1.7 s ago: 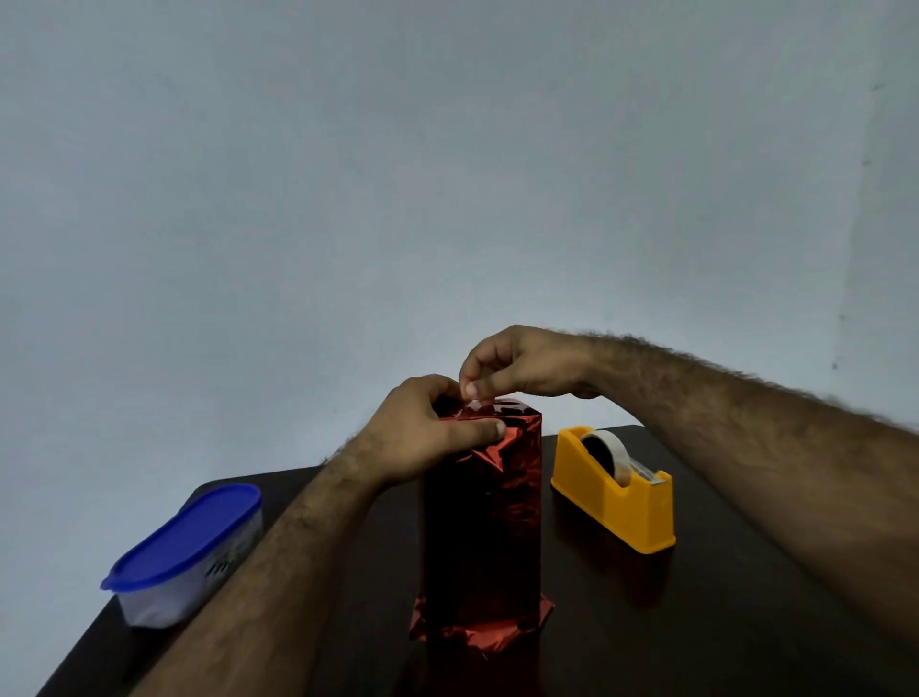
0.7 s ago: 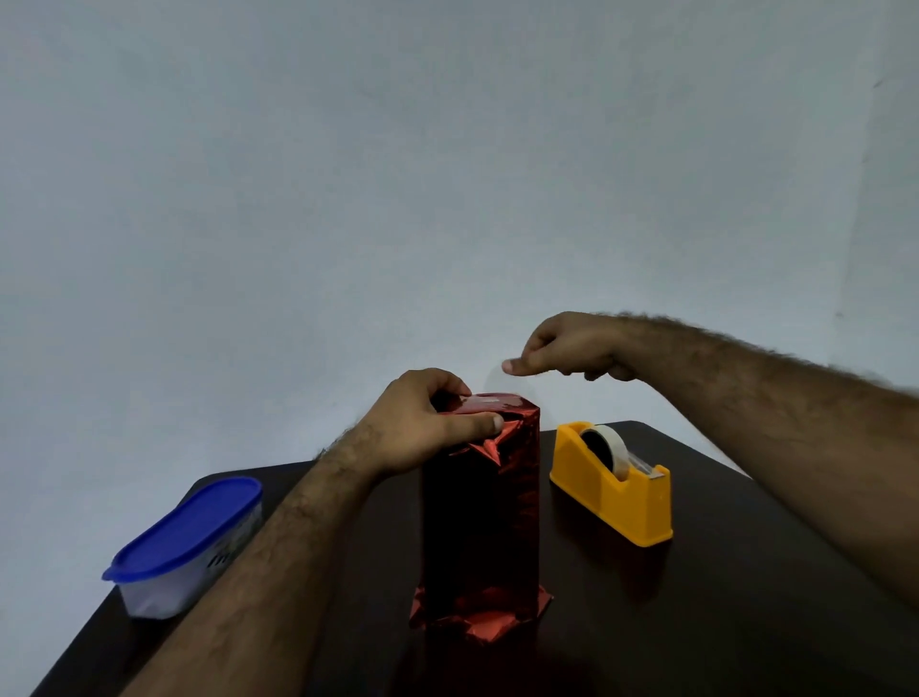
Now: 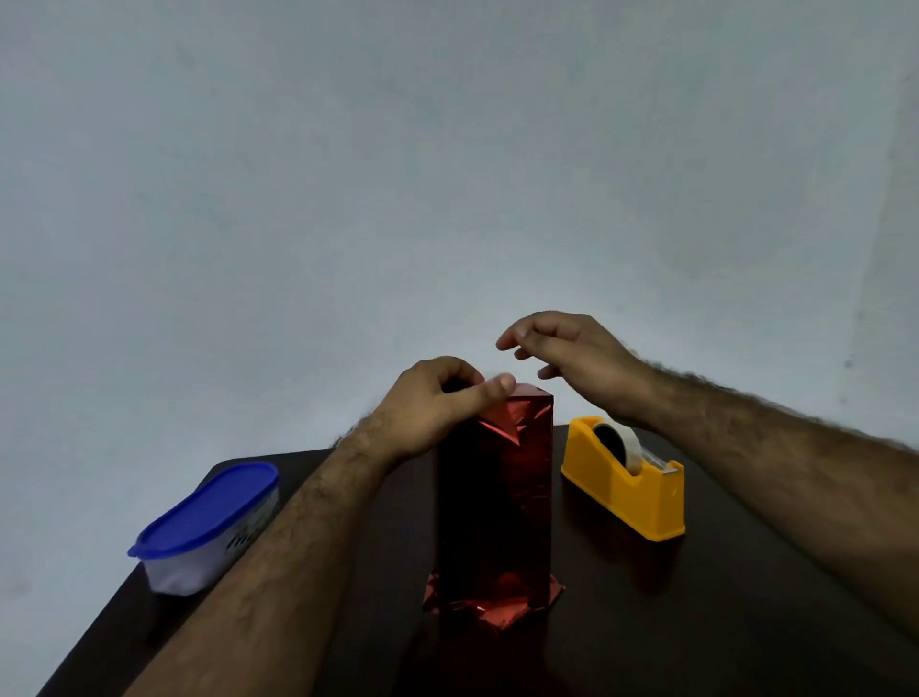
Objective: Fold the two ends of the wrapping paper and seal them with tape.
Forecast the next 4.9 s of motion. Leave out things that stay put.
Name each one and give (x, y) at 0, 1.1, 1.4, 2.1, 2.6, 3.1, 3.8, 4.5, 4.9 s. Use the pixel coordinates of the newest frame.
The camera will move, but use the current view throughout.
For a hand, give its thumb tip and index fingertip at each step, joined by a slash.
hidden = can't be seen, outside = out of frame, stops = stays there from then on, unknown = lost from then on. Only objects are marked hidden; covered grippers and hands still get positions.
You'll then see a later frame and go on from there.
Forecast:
box wrapped in red foil paper: (494, 507) (491, 510) (488, 510) (484, 511) (481, 511) stops
left hand: (510, 374)/(490, 395) (484, 374)/(480, 382) (478, 357)/(481, 363) (475, 371)/(463, 371) (468, 363)/(465, 372) (479, 385)/(468, 393) (477, 401)/(470, 393) (471, 387)/(480, 394) (472, 387)/(482, 395)
right hand: (518, 331)/(501, 343) (501, 356)/(493, 332) (499, 360)/(493, 344) (493, 360)/(487, 342) (480, 363)/(495, 342) (489, 398)/(493, 374) (487, 402)/(490, 363) (544, 372)/(537, 364) (620, 418)/(619, 417)

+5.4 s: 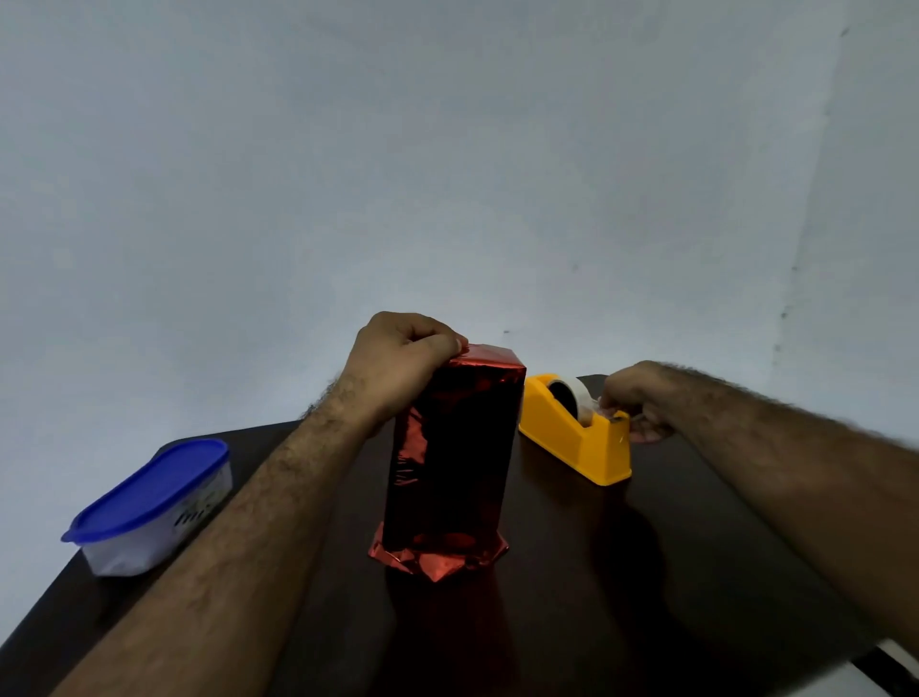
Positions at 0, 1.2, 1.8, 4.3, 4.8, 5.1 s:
piece of clear tape: hidden (621, 427) (541, 329) (471, 352) (468, 353) hidden
right hand: (603, 411)/(605, 416) (621, 448)/(623, 440) (547, 331)/(536, 316) (474, 362)/(522, 353) (462, 347)/(501, 346) (464, 362)/(511, 353)

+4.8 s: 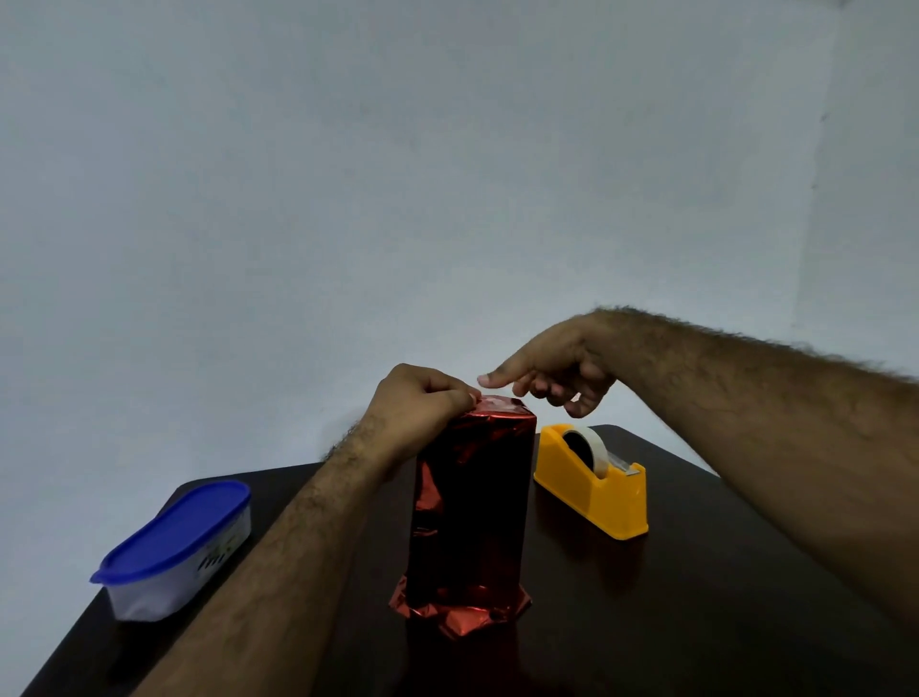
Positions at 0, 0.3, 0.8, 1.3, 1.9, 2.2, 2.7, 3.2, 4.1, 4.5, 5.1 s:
box wrapped in red foil paper: (470, 514) (472, 516) (467, 513) (465, 513) (466, 509) (463, 509) (490, 505) stops
piece of clear tape: hidden hidden hidden hidden hidden hidden hidden hidden (634, 480) (639, 457) (563, 411)
left hand: (466, 393)/(478, 393) (463, 396)/(478, 396) (457, 394)/(470, 394) (455, 393)/(466, 393) (450, 379)/(460, 364) (471, 372)/(452, 364) (659, 479)/(666, 463) (629, 474)/(604, 462) (629, 479)/(604, 462) (612, 461)/(606, 451) (547, 399)/(551, 421)
right hand: (488, 398)/(523, 398) (488, 413)/(533, 405) (484, 405)/(529, 421) (513, 372)/(535, 392) (581, 416)/(595, 429) (611, 453)/(634, 462) (628, 465)/(645, 453) (623, 458)/(625, 451) (643, 491)/(652, 484) (646, 460)/(641, 457) (570, 332)/(574, 363)

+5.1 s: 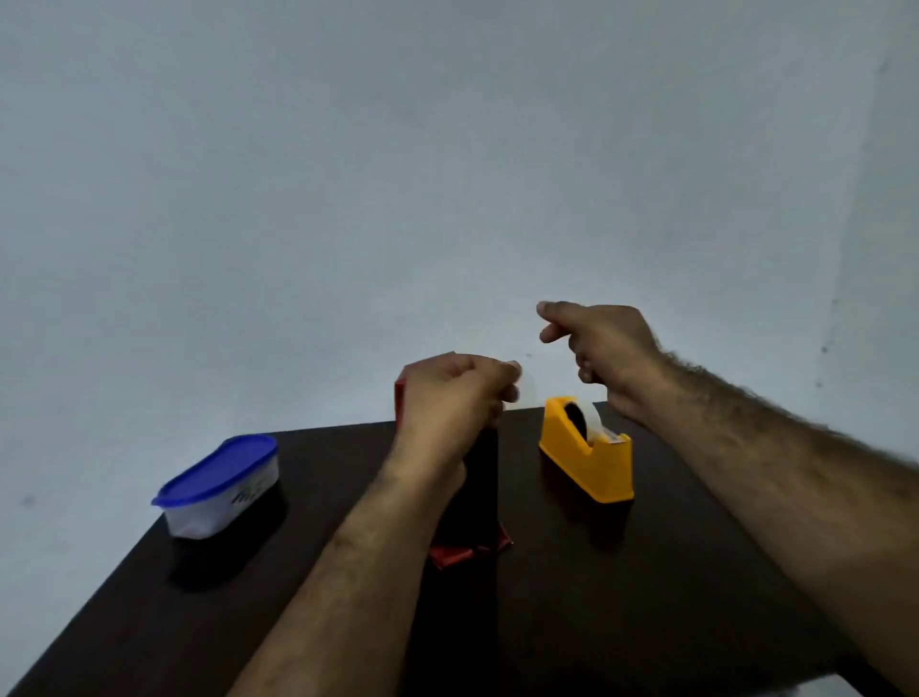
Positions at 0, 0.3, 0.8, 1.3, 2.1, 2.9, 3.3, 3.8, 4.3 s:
box wrapped in red foil paper: (474, 481) (474, 481) (437, 460) (444, 459) stops
piece of clear tape: (523, 378) (405, 356) (414, 370) (427, 371) (420, 386) (430, 382) hidden hidden hidden
left hand: (509, 367)/(512, 386) (388, 347)/(400, 356) (408, 365)/(404, 374) (413, 379)/(405, 378) (409, 386)/(392, 384) (429, 385)/(386, 375) (410, 340)/(402, 361) (426, 351)/(428, 339) (443, 345)/(445, 349)
right hand: (541, 308)/(548, 337) (444, 346)/(469, 355) (440, 376)/(449, 374) (448, 381)/(455, 372) (441, 383)/(454, 384) (447, 383)/(463, 386) (446, 376)/(462, 383) (481, 380)/(481, 365) (461, 359)/(467, 343)

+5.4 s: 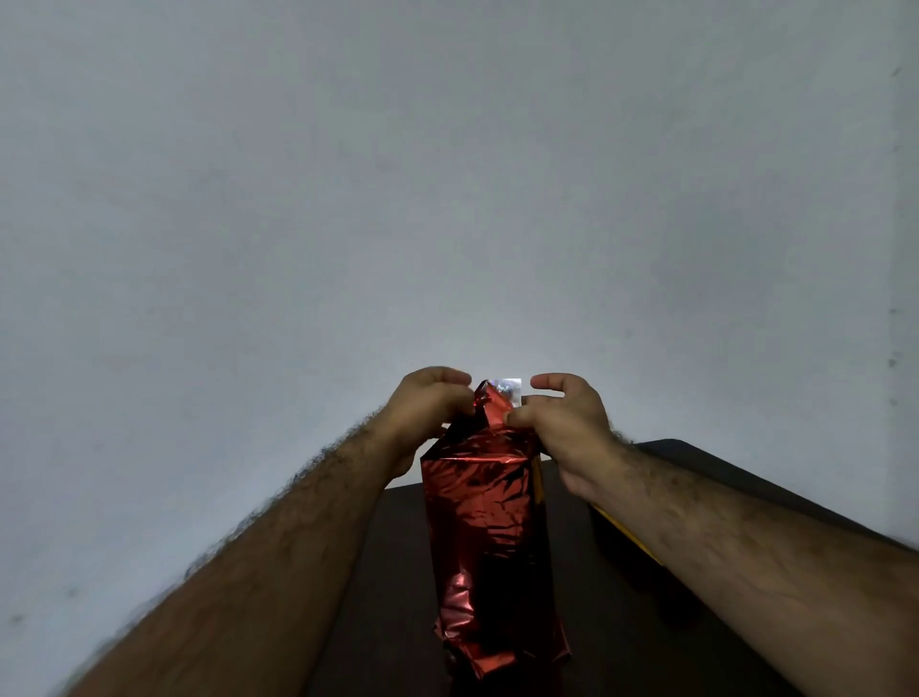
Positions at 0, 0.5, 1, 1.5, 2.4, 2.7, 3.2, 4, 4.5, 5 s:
box wrapped in red foil paper: (491, 543) (498, 539) (503, 538) (502, 540) (500, 539) (497, 537) (502, 533) stops
left hand: (472, 404)/(478, 387) (485, 411)/(487, 396) (484, 404)/(484, 394) (475, 395)/(484, 383) (495, 400)/(488, 391) (481, 393)/(488, 385) (455, 394)/(483, 378) (488, 393)/(484, 390) (489, 392)/(488, 392) (483, 421)/(489, 381)
right hand: (507, 418)/(528, 378) (508, 413)/(527, 373) (516, 409)/(506, 399) (498, 417)/(518, 380) (488, 426)/(499, 413) (491, 419)/(493, 408) (501, 418)/(507, 406) (504, 403)/(501, 401) (486, 429)/(507, 414) (512, 416)/(517, 412)

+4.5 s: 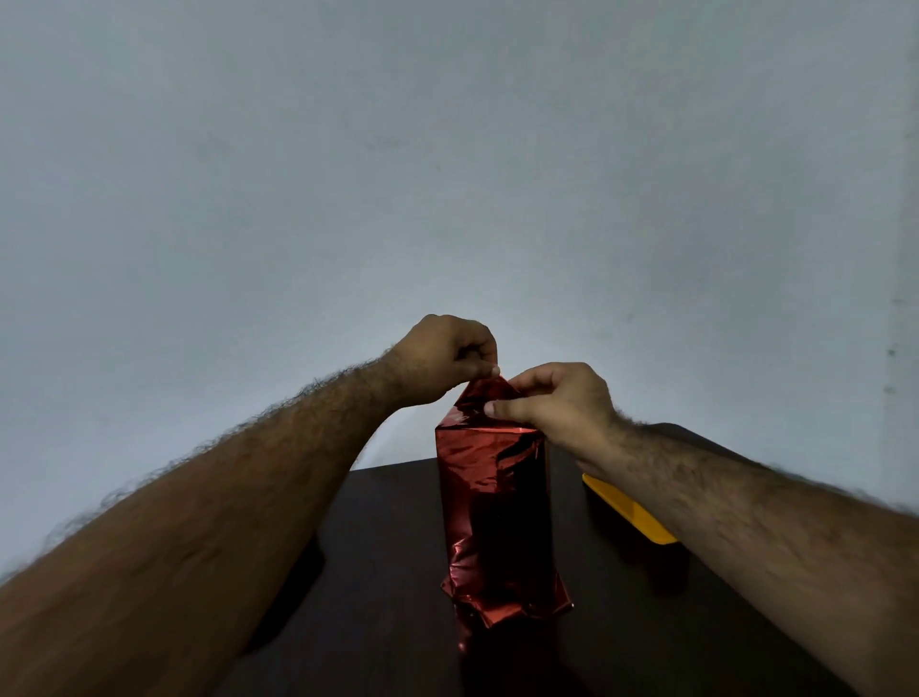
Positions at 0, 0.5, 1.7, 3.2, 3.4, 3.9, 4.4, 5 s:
left hand: (487, 369)/(486, 369) (481, 397)/(488, 358) (469, 407)/(489, 407) (482, 430)/(485, 410) (477, 444)/(485, 412) (473, 443)/(481, 408) stops
right hand: (484, 405)/(504, 391) (510, 393)/(515, 389) (485, 442)/(500, 412) (498, 425)/(508, 407) (502, 429)/(510, 409) (643, 430)/(664, 438) (662, 462)/(674, 470) (669, 462)/(665, 455)

